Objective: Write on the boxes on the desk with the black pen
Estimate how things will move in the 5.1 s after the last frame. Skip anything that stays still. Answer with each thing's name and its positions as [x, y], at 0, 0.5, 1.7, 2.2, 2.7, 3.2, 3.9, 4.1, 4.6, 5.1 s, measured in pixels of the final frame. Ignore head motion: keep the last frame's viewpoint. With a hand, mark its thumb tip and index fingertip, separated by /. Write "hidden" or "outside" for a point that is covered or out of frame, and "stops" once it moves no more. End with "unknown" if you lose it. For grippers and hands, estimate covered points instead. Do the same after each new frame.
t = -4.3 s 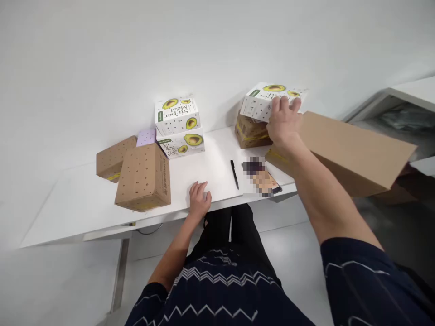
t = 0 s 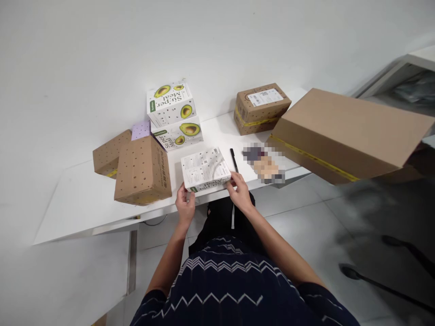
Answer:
black pen: [234, 160] [234, 160] [235, 156] [236, 143] [218, 147] [216, 148] [227, 143] [244, 142] [222, 157] [222, 157]
left hand: [192, 191]/[186, 182] [188, 192]/[182, 181] [187, 183]/[182, 176] [204, 165]/[208, 162] [204, 165]/[207, 164] [196, 163]/[199, 162] stops
right hand: [228, 182]/[224, 171] [232, 184]/[228, 174] [235, 165]/[238, 169] [222, 144]/[222, 145] [210, 151]/[209, 153] [209, 152]/[207, 155] [218, 145]/[216, 148] [233, 145]/[230, 147] [233, 163]/[239, 159] [251, 165]/[262, 156]

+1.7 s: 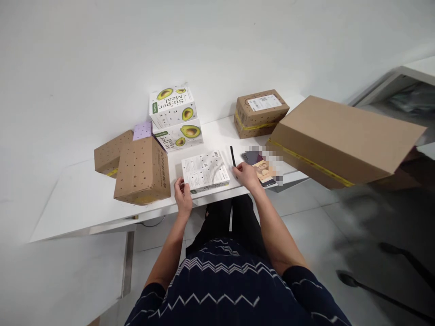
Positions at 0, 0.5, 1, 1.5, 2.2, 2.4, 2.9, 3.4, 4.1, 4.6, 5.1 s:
black pen: [233, 158] [234, 145] [218, 149] [216, 150] [227, 146] [243, 145] [222, 158] stops
smartphone with picture case: [262, 168] [262, 168] [262, 168] [262, 168] [262, 168] [262, 168] [262, 168] [258, 163] [239, 184] [206, 202] [208, 200]
left hand: [186, 184]/[181, 177] [203, 167]/[207, 164] [203, 167]/[207, 166] [196, 164]/[199, 164] stops
right hand: [234, 167]/[237, 171] [222, 146]/[221, 147] [210, 153]/[209, 155] [208, 154]/[207, 156] [217, 147]/[215, 150] [232, 147]/[229, 150] [232, 165]/[238, 162] [250, 168]/[260, 160] [251, 175]/[229, 174] [214, 190]/[196, 195] [216, 186]/[194, 191]

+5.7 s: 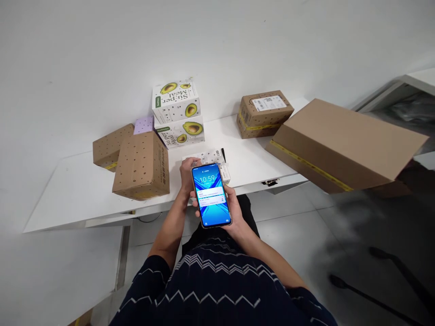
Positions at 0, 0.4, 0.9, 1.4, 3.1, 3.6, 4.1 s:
small white avocado-print box: [210, 159] [210, 159] [210, 159] [210, 159] [176, 142] stops
smartphone with picture case: [211, 196] [244, 178] [257, 161] [257, 161] [264, 166] stops
left hand: [200, 161]/[201, 162] [198, 162]/[200, 162] [197, 162]/[200, 162] [193, 161]/[194, 159] [189, 159]/[183, 149] [218, 177]/[226, 175] [213, 177]/[221, 175]
right hand: [220, 183]/[198, 186] [250, 173]/[240, 168] [250, 168]/[258, 160] [247, 165]/[252, 159] [265, 175]/[259, 176] unknown

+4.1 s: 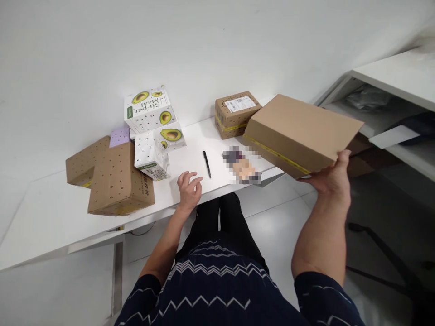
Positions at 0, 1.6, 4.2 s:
large cardboard box with yellow tape: [302, 136] [189, 182] [202, 196]
right hand: [344, 153]/[318, 146] [227, 195]/[228, 181] [246, 180]/[238, 179]

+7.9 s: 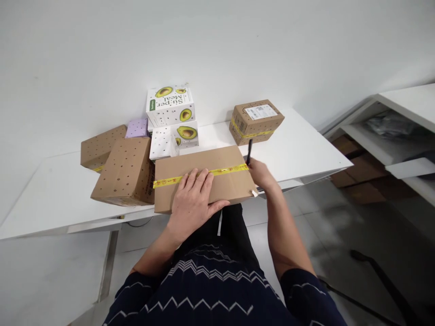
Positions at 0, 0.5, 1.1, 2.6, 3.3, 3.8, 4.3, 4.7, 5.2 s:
smartphone with picture case: hidden [251, 163] [252, 166] [230, 199] [234, 197] [280, 160] [253, 164] [258, 170] [258, 170]
left hand: [228, 203]/[213, 175] [227, 202]/[212, 176] [227, 199]/[212, 175] [210, 195]/[217, 176] [212, 195]/[215, 176] [227, 200]/[212, 175] [226, 200]/[213, 174] [175, 199]/[159, 184] [161, 193]/[160, 181]
right hand: [242, 164]/[244, 168] [243, 171]/[242, 170] [248, 176]/[257, 165] [240, 183]/[211, 184] [248, 181]/[215, 180] [274, 170]/[280, 163] [248, 171]/[252, 166] [261, 171]/[248, 169] [245, 129]/[265, 116]

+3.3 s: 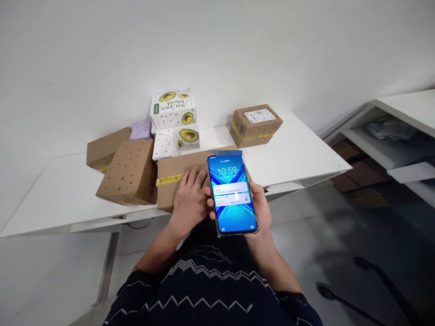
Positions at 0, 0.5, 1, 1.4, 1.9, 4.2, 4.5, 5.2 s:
smartphone with picture case: [232, 194] [278, 162] [253, 166] [257, 171] stops
large cardboard box with yellow tape: [198, 175] [198, 175] [198, 175] [198, 175] [203, 178] [255, 111] [239, 116] [237, 118]
small cardboard box with white shipping label: [256, 126] [256, 126] [256, 126] [256, 126] [257, 123] [292, 150] [292, 150] [302, 146]
left hand: [212, 194]/[215, 175] [226, 198]/[212, 175] [226, 199]/[213, 174] [176, 196]/[162, 181] [164, 191]/[163, 181] [204, 153]/[197, 138] [215, 124]/[206, 117] [251, 155]/[252, 153]
right hand: [246, 180]/[214, 178] [273, 171]/[279, 165] [247, 172]/[252, 167] [260, 172]/[248, 171] [244, 132]/[264, 119] [288, 141]/[287, 132] unknown

